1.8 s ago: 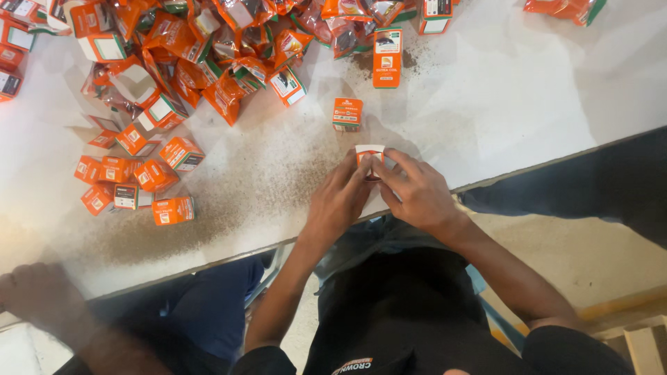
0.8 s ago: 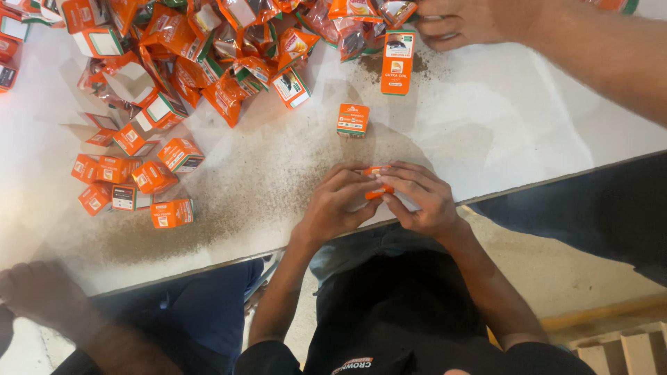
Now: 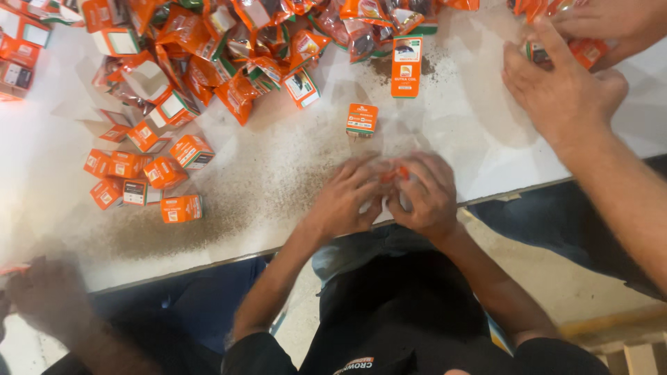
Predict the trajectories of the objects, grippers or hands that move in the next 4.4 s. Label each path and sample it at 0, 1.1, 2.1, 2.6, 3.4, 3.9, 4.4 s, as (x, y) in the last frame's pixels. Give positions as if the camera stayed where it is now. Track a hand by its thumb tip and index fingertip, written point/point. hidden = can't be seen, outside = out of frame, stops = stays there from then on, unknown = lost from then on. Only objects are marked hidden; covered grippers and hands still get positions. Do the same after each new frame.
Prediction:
small orange carton: (392, 174) (310, 94) hidden hidden hidden hidden hidden
small orange carton: hidden hidden outside (353, 176) (393, 178) (385, 180) (377, 176)
orange and clear plastic pouch: hidden hidden (397, 164) (425, 157) (398, 180) (388, 187) (380, 182)
orange and clear plastic pouch: hidden (276, 96) (282, 177) stops
left hand: (378, 199)/(390, 187) (279, 117)/(280, 94) outside (373, 179)/(357, 180) (398, 200)/(381, 150) (398, 203)/(381, 157) (390, 199)/(367, 154)
right hand: (397, 186)/(401, 179) (366, 229)/(365, 193) (411, 155)/(410, 137) (444, 145)/(448, 120) (390, 190)/(401, 175) (393, 214)/(385, 191) (377, 198)/(375, 178)

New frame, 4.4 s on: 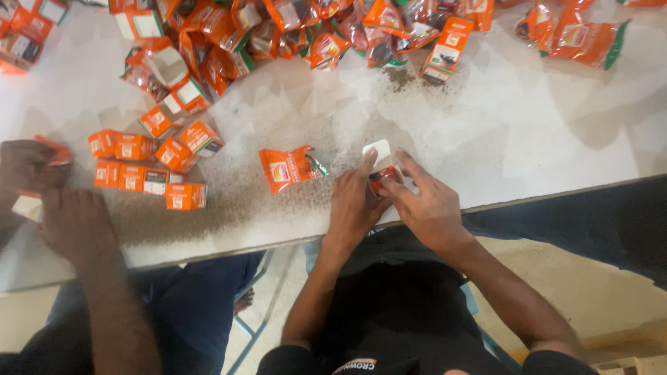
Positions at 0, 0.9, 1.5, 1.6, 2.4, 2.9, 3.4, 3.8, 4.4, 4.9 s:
small orange carton: (381, 174) (379, 172) (379, 177) (379, 176) (423, 136) (467, 93) stops
orange and clear plastic pouch: (291, 168) (291, 168) (291, 168) (291, 168) (283, 164) (417, 189) (427, 193) (431, 153) (400, 173) (401, 183)
small orange carton: hidden hidden hidden hidden hidden hidden outside (359, 156) (386, 179) (386, 182)
left hand: (390, 199)/(373, 152) (377, 196)/(379, 180) (376, 204)/(382, 190) (376, 201)/(381, 187) (330, 187)/(330, 163) (364, 158)/(367, 128) outside (369, 175)/(367, 144) (392, 197)/(393, 135) (393, 202)/(395, 143)
right hand: (380, 195)/(380, 175) (385, 197)/(382, 179) (391, 196)/(388, 180) (390, 192)/(386, 179) (416, 167)/(423, 149) (408, 189)/(401, 165) (403, 182)/(424, 192) (423, 175)/(434, 138) (382, 189)/(404, 173) (426, 198)/(403, 168)

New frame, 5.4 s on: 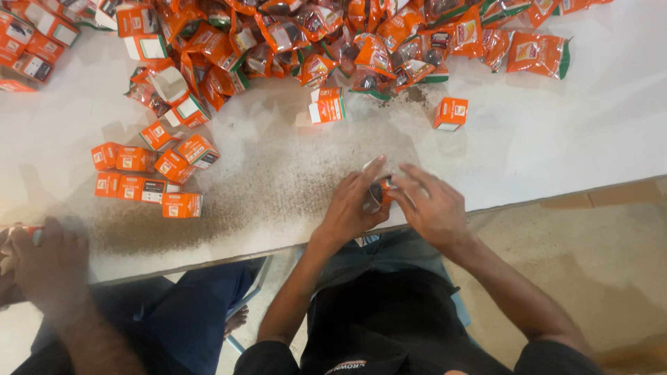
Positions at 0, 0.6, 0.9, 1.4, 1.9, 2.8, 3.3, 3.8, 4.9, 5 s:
small orange carton: (377, 192) (382, 186) (379, 184) (380, 192) (378, 187) (378, 183) (427, 109) stops
small orange carton: hidden hidden hidden hidden hidden (298, 123) (288, 154) (278, 185) (368, 186) (367, 191)
orange and clear plastic pouch: (373, 56) (373, 56) (373, 56) (373, 56) (373, 56) (373, 56) (373, 56) (377, 69) (390, 213) (405, 205)
left hand: (386, 205)/(381, 156) (388, 205)/(362, 172) (379, 206)/(374, 183) (378, 205)/(366, 196) (373, 207)/(372, 194) (370, 208)/(371, 200) (273, 175)/(264, 149) (294, 195)/(246, 182) (366, 211)/(353, 169) (366, 209)/(358, 174)
right hand: (389, 194)/(390, 178) (384, 220)/(383, 180) (384, 210)/(386, 180) (388, 205)/(398, 205) (385, 201)/(380, 186) (383, 210)/(383, 199) (369, 142)/(367, 117) (383, 58)/(382, 50) (381, 199)/(382, 178) (404, 188)/(396, 169)

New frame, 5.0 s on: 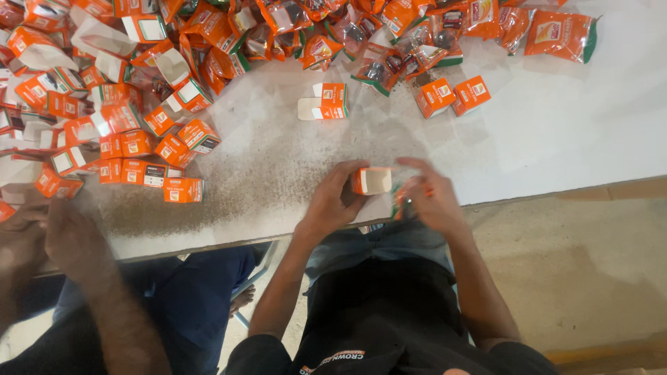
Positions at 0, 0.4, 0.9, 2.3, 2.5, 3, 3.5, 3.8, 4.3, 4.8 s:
small orange carton: (372, 180) (376, 185) (383, 192) (369, 186) (369, 181) (363, 175) (367, 130) (366, 115) (352, 101) (357, 115)
orange and clear plastic pouch: (410, 196) (421, 187) (386, 197) (369, 186) (368, 181) (363, 175) hidden hidden hidden hidden
left hand: (370, 198)/(363, 163) (379, 203)/(375, 171) (377, 210)/(378, 177) (375, 211)/(362, 166) (371, 192)/(363, 160) (363, 184)/(351, 171) (363, 159)/(364, 128) (359, 143)/(361, 117) (355, 128)/(353, 105) (353, 126)/(347, 121)
right hand: (410, 178)/(402, 158) (424, 202)/(438, 165) (377, 190)/(388, 180) (357, 220)/(375, 181) (366, 215)/(382, 174) (371, 194)/(374, 172) (371, 154)/(371, 129) (367, 137)/(366, 112) (363, 124)/(355, 103) (365, 127)/(360, 106)

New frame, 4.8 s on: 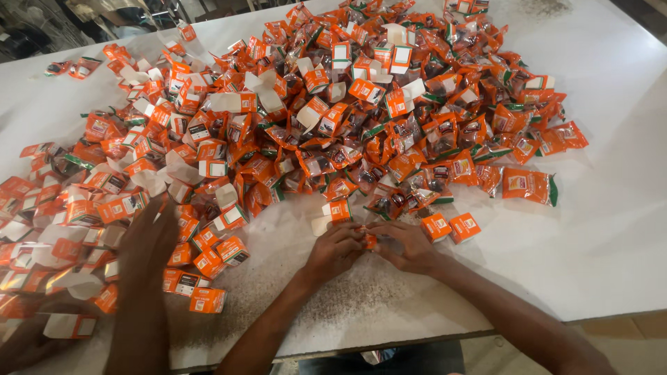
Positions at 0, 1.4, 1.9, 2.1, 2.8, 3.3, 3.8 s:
small orange carton: (370, 241) (383, 230) (385, 226) (386, 225) (390, 220) stops
small orange carton: (337, 213) (344, 217) (351, 212) (354, 208) (345, 223) (342, 224) (345, 232)
orange and clear plastic pouch: hidden hidden hidden hidden hidden (423, 203) (402, 196)
left hand: (366, 250)/(361, 245) (345, 229)/(346, 212) (340, 225)/(329, 206) (353, 242)/(342, 213) (357, 258)/(345, 231) (360, 256)/(346, 228) (363, 247)/(349, 220)
right hand: (376, 251)/(372, 234) (377, 242)/(368, 225) (358, 222)/(365, 193) (354, 229)/(367, 194) (412, 212)/(415, 178) (411, 192)/(419, 200) (392, 204)/(410, 186)

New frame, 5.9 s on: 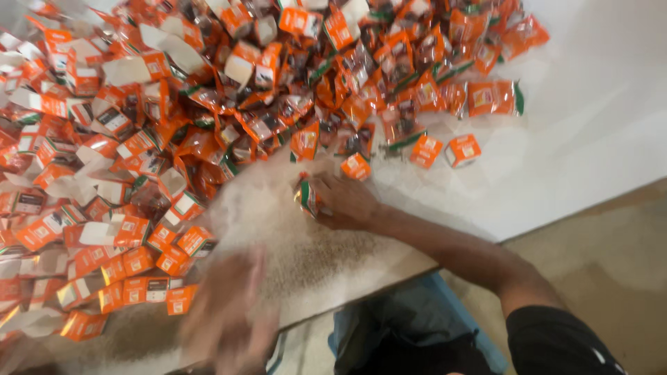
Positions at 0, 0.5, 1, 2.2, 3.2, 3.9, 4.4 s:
small orange carton: (307, 200) (310, 198) (307, 185) (300, 177) (309, 176) (314, 175) (311, 179)
orange and clear plastic pouch: (308, 194) (312, 194) (313, 188) (310, 175) (310, 180) (314, 178) hidden
right hand: (317, 211)/(309, 180) (320, 212)/(310, 179) (319, 204)/(313, 174) (324, 196)/(309, 168) (316, 183)/(321, 173) (321, 208)/(314, 174) (323, 194)/(323, 170)

